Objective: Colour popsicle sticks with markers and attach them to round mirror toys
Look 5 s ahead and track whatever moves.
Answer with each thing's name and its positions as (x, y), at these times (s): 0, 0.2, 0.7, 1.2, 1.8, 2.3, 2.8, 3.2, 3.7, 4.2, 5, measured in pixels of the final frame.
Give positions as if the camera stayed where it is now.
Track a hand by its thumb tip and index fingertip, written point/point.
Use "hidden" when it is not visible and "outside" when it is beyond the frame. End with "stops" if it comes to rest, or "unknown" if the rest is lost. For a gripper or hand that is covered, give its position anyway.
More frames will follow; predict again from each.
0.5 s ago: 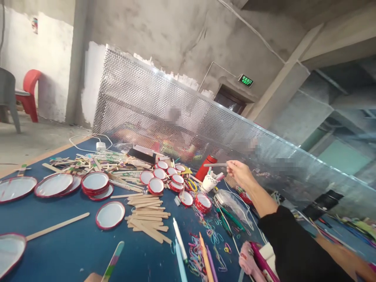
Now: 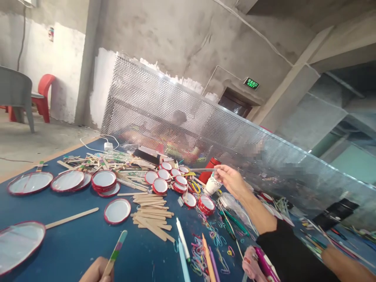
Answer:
colour-striped popsicle stick: hidden hidden (117, 263) (121, 274) (115, 270) (112, 263) (111, 264) (107, 262) (106, 258) (111, 260) (108, 265)
grey marker: (203, 170) (181, 187) (141, 257) (139, 266) (130, 260) (129, 251) (128, 250) (124, 249) (122, 245) (125, 247) (155, 246)
clear marker cap: (216, 170) (195, 183) (156, 234) (157, 243) (198, 206) (177, 220) (164, 252) (162, 252) (169, 232) outside outside
right hand: (214, 169)/(214, 169) (195, 183)/(195, 181) (152, 235)/(154, 229) (169, 220)/(157, 228) (195, 196)/(195, 200) (180, 219)/(179, 219) (159, 259)/(159, 260) (160, 247)/(158, 247) (171, 220)/(174, 218) (136, 266)/(121, 246) (152, 253)/(141, 253)

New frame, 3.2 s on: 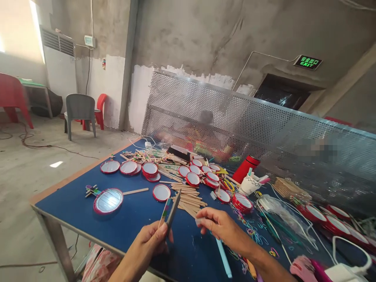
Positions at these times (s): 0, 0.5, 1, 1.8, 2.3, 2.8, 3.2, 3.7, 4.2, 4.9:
colour-striped popsicle stick: (163, 215) (162, 214) (165, 215) (165, 215) (173, 217) (182, 229) stops
grey marker: (173, 211) (171, 208) (174, 209) (196, 211) (201, 243) outside (199, 277) outside outside (198, 277)
clear marker cap: (200, 222) (205, 210) outside stops
left hand: (169, 219)/(172, 243) (169, 219)/(170, 238) (170, 220)/(171, 240) (169, 223)/(166, 233) (174, 225)/(175, 238) (178, 238)/(178, 253) (179, 239)/(175, 258) (179, 239)/(175, 259) stops
right hand: (198, 219)/(196, 220) (206, 200)/(208, 201) (183, 221)/(172, 206) (194, 216)/(186, 213) unknown

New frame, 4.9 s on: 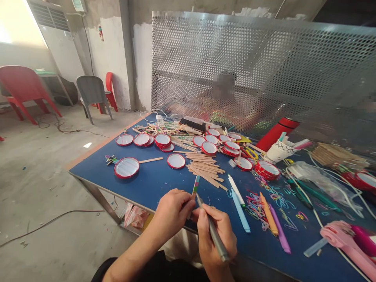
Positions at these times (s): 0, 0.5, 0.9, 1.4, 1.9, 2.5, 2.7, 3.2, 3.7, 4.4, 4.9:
colour-striped popsicle stick: (194, 191) (193, 193) (193, 193) (193, 191) (193, 193) (193, 191) (191, 193) (186, 186) (181, 178) (191, 188) (196, 193)
grey marker: (213, 229) (215, 227) (218, 230) (213, 232) (213, 225) (213, 231) (218, 225) (212, 214) (264, 138) hidden hidden
orange marker: (269, 214) (269, 214) (269, 214) (269, 214) (269, 214) (269, 214) (269, 214) (269, 214) (269, 214) (269, 214) (272, 205)
left hand: (192, 200)/(189, 217) (192, 200)/(188, 218) (192, 200)/(187, 217) (191, 200)/(185, 215) (193, 200)/(186, 216) (192, 200)/(186, 215) (191, 201)/(185, 218) (188, 194)/(186, 206) (181, 184)/(183, 192) (193, 195)/(186, 203) (194, 201)/(192, 210)
right hand: (202, 211)/(201, 208) (205, 211)/(203, 208) (206, 211)/(203, 208) (203, 212)/(201, 209) (204, 210)/(201, 208) (204, 212)/(200, 209) (208, 208)/(204, 207) (202, 200)/(198, 203) (245, 144)/(239, 141) (202, 217)/(199, 226) (264, 213)/(259, 222)

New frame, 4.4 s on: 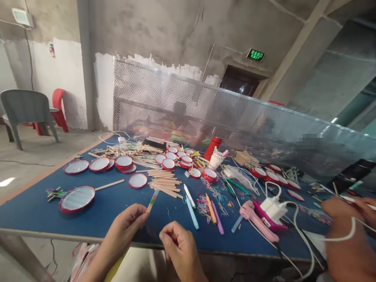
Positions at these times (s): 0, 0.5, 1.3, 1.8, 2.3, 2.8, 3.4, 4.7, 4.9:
colour-striped popsicle stick: (150, 205) (156, 210) (155, 211) (153, 210) (155, 212) (156, 210) (155, 210) stops
orange marker: (211, 209) (210, 204) (206, 211) (209, 206) (187, 218) (170, 241) (167, 239) (165, 240) (169, 235)
left hand: (151, 211)/(146, 222) (154, 218)/(153, 228) (152, 220)/(151, 229) (151, 220)/(150, 228) (151, 223)/(149, 230) stops
right hand: (159, 230)/(159, 242) (206, 212)/(206, 222) (206, 203)/(207, 211) (205, 199)/(208, 201) (184, 217)/(187, 205) (167, 230)/(160, 233) (165, 227)/(158, 232) (163, 226)/(157, 229) (166, 223)/(160, 227)

